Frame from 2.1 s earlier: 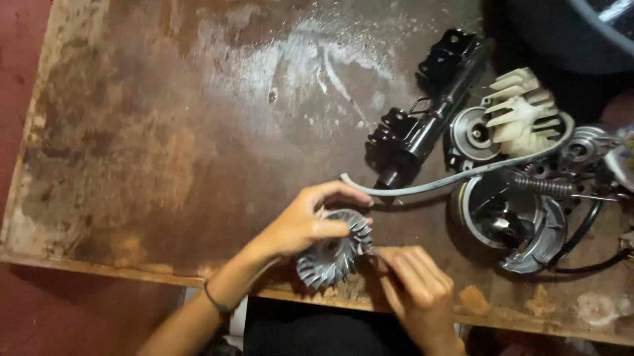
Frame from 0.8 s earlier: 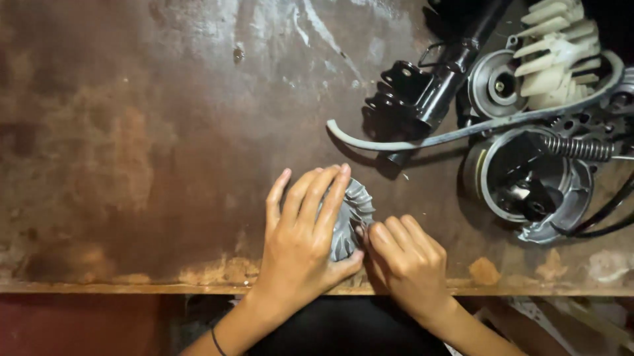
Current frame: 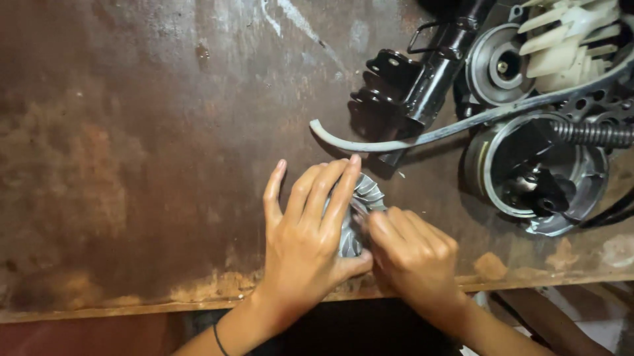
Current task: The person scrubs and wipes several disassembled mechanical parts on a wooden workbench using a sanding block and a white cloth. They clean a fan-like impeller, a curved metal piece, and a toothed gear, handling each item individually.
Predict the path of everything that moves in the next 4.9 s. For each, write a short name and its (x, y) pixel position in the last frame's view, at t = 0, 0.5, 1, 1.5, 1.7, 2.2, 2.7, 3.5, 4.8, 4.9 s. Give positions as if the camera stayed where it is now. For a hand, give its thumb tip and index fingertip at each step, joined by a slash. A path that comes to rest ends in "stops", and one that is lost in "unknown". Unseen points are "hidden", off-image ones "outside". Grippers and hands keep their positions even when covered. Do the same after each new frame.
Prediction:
round silver finned metal impeller: (347, 215) (350, 215) (351, 218) (352, 215) (354, 213) (354, 212) (342, 207) (344, 209) (342, 199) (341, 198)
folded reddish sandpaper: (362, 222) (380, 239) (417, 225) (378, 212) (373, 220) (440, 227) (370, 213) (375, 236) (376, 201) (379, 204)
left hand: (368, 258)/(352, 160) (370, 253)/(360, 160) (369, 260)/(365, 161) (372, 255)/(365, 158) (370, 252)/(367, 161) (361, 258)/(382, 163) (382, 246)/(370, 155) (371, 252)/(372, 161) (360, 242)/(338, 144) (360, 240)/(336, 141)
right hand: (371, 226)/(381, 233) (382, 246)/(396, 250) (423, 235)/(428, 225) (380, 215)/(398, 223) (376, 223)/(394, 227) (454, 235)/(454, 227) (382, 221)/(391, 221) (377, 250)/(386, 243) (385, 218)/(389, 211) (387, 219)/(391, 210)

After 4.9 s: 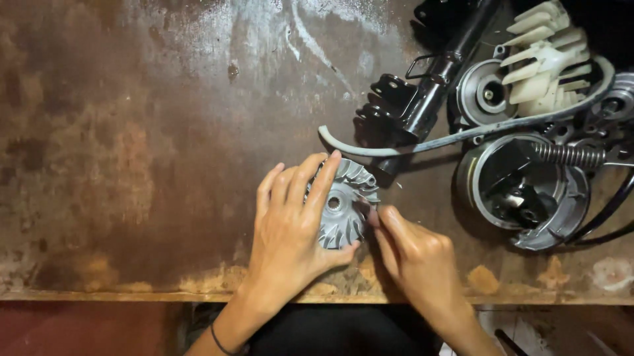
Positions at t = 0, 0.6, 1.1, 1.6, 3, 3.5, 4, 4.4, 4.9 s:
round silver finned metal impeller: (335, 204) (330, 204) (334, 200) (336, 203) (335, 197) (322, 208) stops
folded reddish sandpaper: (371, 214) (377, 225) (378, 225) (365, 210) (365, 230) (424, 257) (387, 209) (340, 203) (352, 210)
left hand: (351, 245)/(331, 153) (347, 250)/(330, 155) (357, 244)/(319, 152) (354, 250)/(317, 160) (356, 240)/(313, 152) (318, 258)/(326, 163) (355, 250)/(285, 165) (351, 243)/(298, 163) (340, 248)/(308, 158)
right hand: (377, 228)/(381, 220) (386, 235)/(390, 228) (387, 233)/(389, 225) (366, 223)/(371, 217) (366, 243)/(375, 241) (442, 268)/(438, 249) (405, 227)/(404, 197) (357, 215)/(355, 202) (362, 222)/(365, 216)

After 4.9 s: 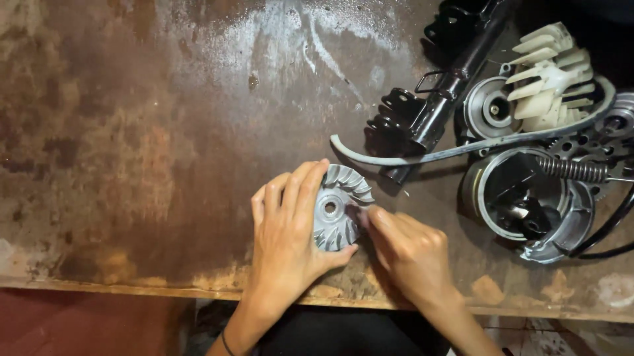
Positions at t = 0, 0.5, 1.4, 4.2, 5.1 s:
round silver finned metal impeller: (331, 208) (323, 203) (317, 210) hidden hidden
folded reddish sandpaper: (361, 215) (386, 243) (353, 236) outside outside
curved silver metal brake shoe: (574, 228) (574, 228) (574, 228) (574, 228) (465, 313)
left hand: (348, 250)/(321, 163) (333, 249)/(319, 156) (341, 249)/(339, 166) (479, 304)/(517, 286) (432, 319)/(448, 309)
right hand: (370, 226)/(373, 220) (395, 255)/(395, 240) (354, 254)/(361, 246) outside outside

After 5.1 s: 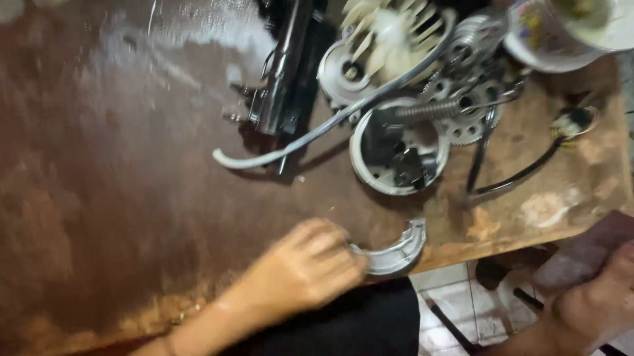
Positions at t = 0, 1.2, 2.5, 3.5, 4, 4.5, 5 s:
folded reddish sandpaper: (584, 257) (317, 242) (257, 225) (267, 220) (260, 227) (268, 201) (274, 201)
curved silver metal brake shoe: (392, 259) (278, 240) (261, 216) stops
left hand: (347, 275)/(358, 260) (227, 207)/(173, 177) (285, 260)/(226, 190) stops
right hand: (624, 251)/(585, 247) (318, 258)/(312, 229) (273, 244)/(248, 220) (291, 232)/(260, 209) (277, 240)/(251, 215) (288, 213)/(265, 192) (294, 204)/(267, 185)

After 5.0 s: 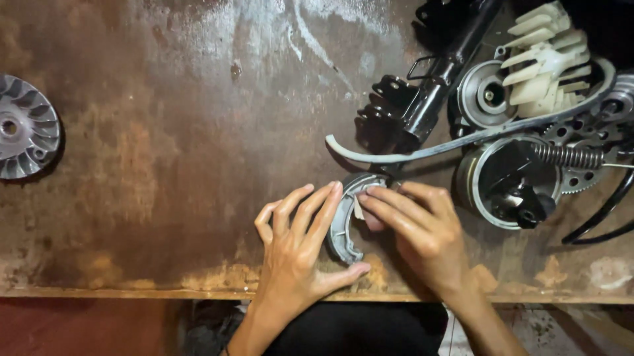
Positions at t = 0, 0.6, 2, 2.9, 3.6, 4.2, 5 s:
folded reddish sandpaper: (369, 211) (364, 211) (345, 217) (336, 205) (323, 231) (364, 212) (344, 249)
curved silver metal brake shoe: (341, 217) (341, 217) (326, 204) (312, 202) (320, 201) (315, 211) (320, 252)
left hand: (366, 272)/(337, 189) (369, 271)/(336, 189) (355, 267)/(319, 215) (309, 232)/(303, 207) (316, 231)/(309, 214) (306, 233)/(288, 214) (306, 164)/(345, 186)
right hand: (386, 218)/(369, 194) (388, 223)/(367, 196) (363, 229)/(343, 193) (355, 221)/(342, 192) (345, 244)/(320, 213) (362, 221)/(362, 192) (358, 262)/(352, 240)

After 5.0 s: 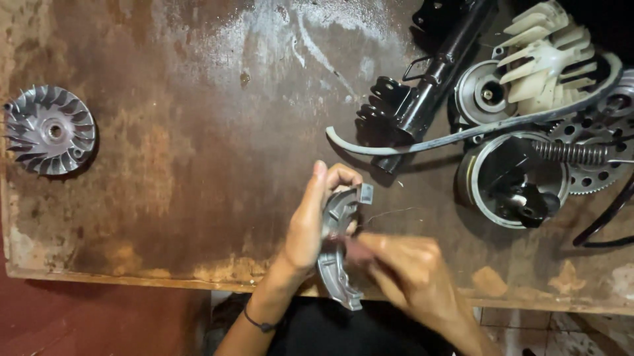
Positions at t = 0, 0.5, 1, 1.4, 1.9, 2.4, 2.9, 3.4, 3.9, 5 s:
folded reddish sandpaper: (356, 249) (358, 279) (378, 244) (384, 260) (397, 258) (404, 238) (411, 223) (413, 229) (405, 227) (376, 234)
curved silver metal brake shoe: (332, 249) (331, 246) (357, 258) (361, 260) (364, 256) (372, 265) (375, 284) (370, 288) (366, 268) (359, 262)
left hand: (319, 166)/(357, 187) (331, 167)/(359, 184) (351, 194)/(369, 203) (345, 210)/(357, 211) (349, 220)/(355, 216) (374, 209)/(374, 217) (386, 221)/(385, 232) (374, 214)/(387, 230) (355, 198)/(373, 210) (352, 195)/(355, 201)
right hand: (370, 263)/(363, 240) (363, 283)/(359, 258) (404, 253)/(395, 215) (405, 250)/(392, 232) (405, 259)/(400, 229) (394, 241)/(404, 227) (425, 208)/(400, 208) (424, 216)/(412, 209) (406, 235)/(426, 219) (378, 270)/(376, 218)

